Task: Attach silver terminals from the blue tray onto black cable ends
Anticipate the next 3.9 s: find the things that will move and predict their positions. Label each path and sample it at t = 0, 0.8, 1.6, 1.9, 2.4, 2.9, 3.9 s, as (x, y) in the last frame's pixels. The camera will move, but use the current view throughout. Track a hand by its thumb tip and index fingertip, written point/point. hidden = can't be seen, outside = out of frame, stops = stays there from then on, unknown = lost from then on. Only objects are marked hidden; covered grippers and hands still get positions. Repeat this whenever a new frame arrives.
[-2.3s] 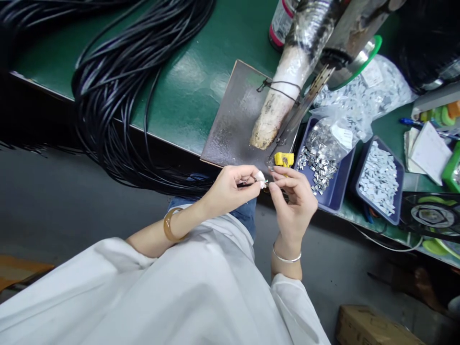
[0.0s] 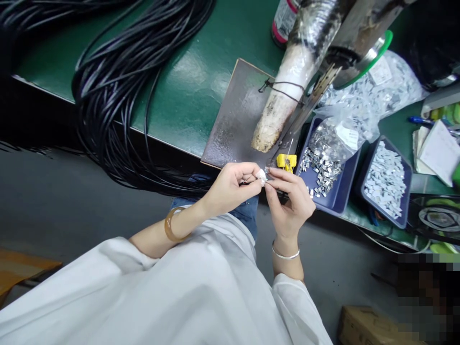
single black cable: (247, 180) (246, 174) (248, 165) (246, 167) (246, 168) (248, 166) (245, 178)
small silver terminal: (267, 179) (269, 172) (271, 165) (269, 166) (269, 167) (272, 165) (269, 174)
left hand: (266, 187)/(259, 190) (265, 174)/(261, 181) (267, 164)/(263, 174) (265, 166)/(262, 176) (265, 169)/(264, 176) (267, 165)/(268, 171) (262, 177)/(262, 182)
right hand: (267, 185)/(266, 182) (270, 185)/(272, 187) (270, 176)/(271, 176) (267, 179)/(269, 182) (270, 178)/(271, 179) (271, 174)/(271, 172) (275, 180)/(276, 180)

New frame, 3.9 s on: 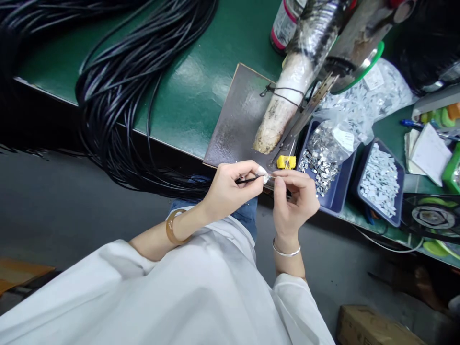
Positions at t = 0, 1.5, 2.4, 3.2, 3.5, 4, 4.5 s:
single black cable: (247, 179) (247, 184) (249, 172) (246, 195) hidden hidden hidden
small silver terminal: (271, 175) (274, 177) (272, 168) (264, 190) hidden hidden hidden
single black cable: hidden hidden hidden hidden (221, 181) (249, 177) (251, 184)
small silver terminal: hidden hidden hidden hidden (314, 171) (310, 183) (273, 181)
left hand: (264, 178)/(264, 183) (268, 182)/(270, 182) (268, 168)/(269, 173) (257, 193)/(263, 190) (231, 176)/(229, 181) (271, 183)/(266, 185) (274, 188)/(270, 189)

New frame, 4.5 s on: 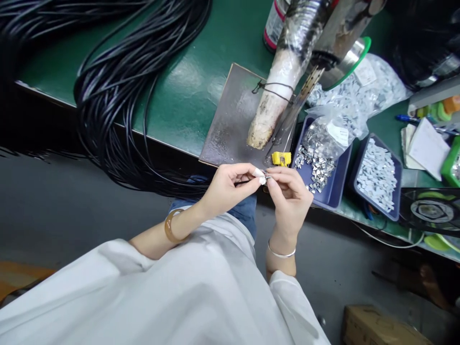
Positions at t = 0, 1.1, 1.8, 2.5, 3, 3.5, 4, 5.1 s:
single black cable: (246, 179) (242, 177) (244, 174) (243, 174) (243, 165) stops
small silver terminal: (267, 176) (264, 176) (261, 175) (261, 178) (264, 166) (267, 161) stops
left hand: (267, 182)/(264, 184) (264, 181)/(260, 182) (263, 176)/(260, 178) (262, 181)/(257, 183) (263, 170)/(262, 173) (263, 163)/(263, 165) stops
right hand: (268, 179)/(267, 178) (270, 177)/(269, 173) (285, 177)/(286, 174) (276, 180)/(282, 183) (267, 178)/(270, 180) (268, 173)/(270, 173) (267, 174)/(271, 175) (268, 171)/(269, 173)

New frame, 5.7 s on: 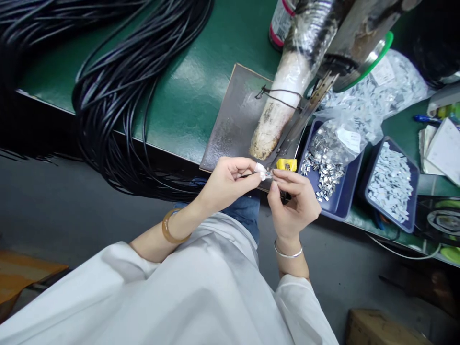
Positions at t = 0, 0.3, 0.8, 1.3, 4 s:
single black cable: (247, 174) (247, 173) (244, 176) (245, 187) hidden
small silver terminal: (269, 174) (269, 171) (269, 174) (268, 187) hidden
left hand: (267, 177)/(267, 181) (265, 174)/(265, 180) (264, 177)/(266, 181) (262, 189)/(263, 193) unknown

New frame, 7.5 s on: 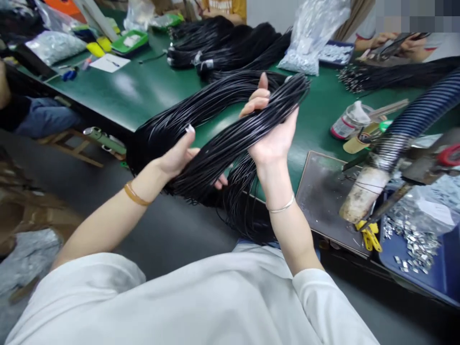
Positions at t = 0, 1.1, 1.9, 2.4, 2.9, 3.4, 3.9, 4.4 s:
tied bundle of black cables: (234, 142) (248, 296) (237, 217) (233, 201) (242, 195) (238, 211) (249, 216) (305, 247)
left hand: (202, 132)/(223, 172) (254, 189)/(250, 188) (229, 141)/(225, 119) (235, 134)/(225, 111) (243, 144)/(232, 113) (255, 234)/(268, 215) (267, 236)/(259, 209) (322, 218)/(317, 209)
right hand: (292, 77)/(241, 77) outside (287, 157)/(302, 169) unknown

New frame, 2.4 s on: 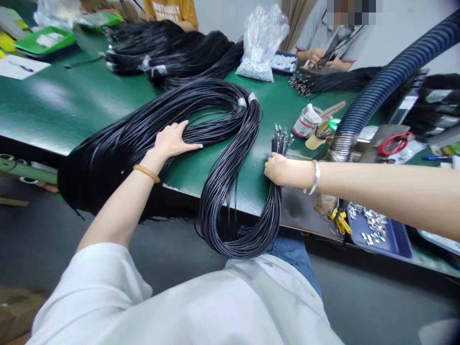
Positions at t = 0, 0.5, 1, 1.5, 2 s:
tied bundle of black cables: (214, 218) (220, 223) (221, 231) (234, 236) (295, 258)
left hand: (203, 146)/(188, 122) (214, 157)/(196, 125) (243, 249)/(253, 224) (256, 249)/(243, 221) (302, 217)/(296, 210)

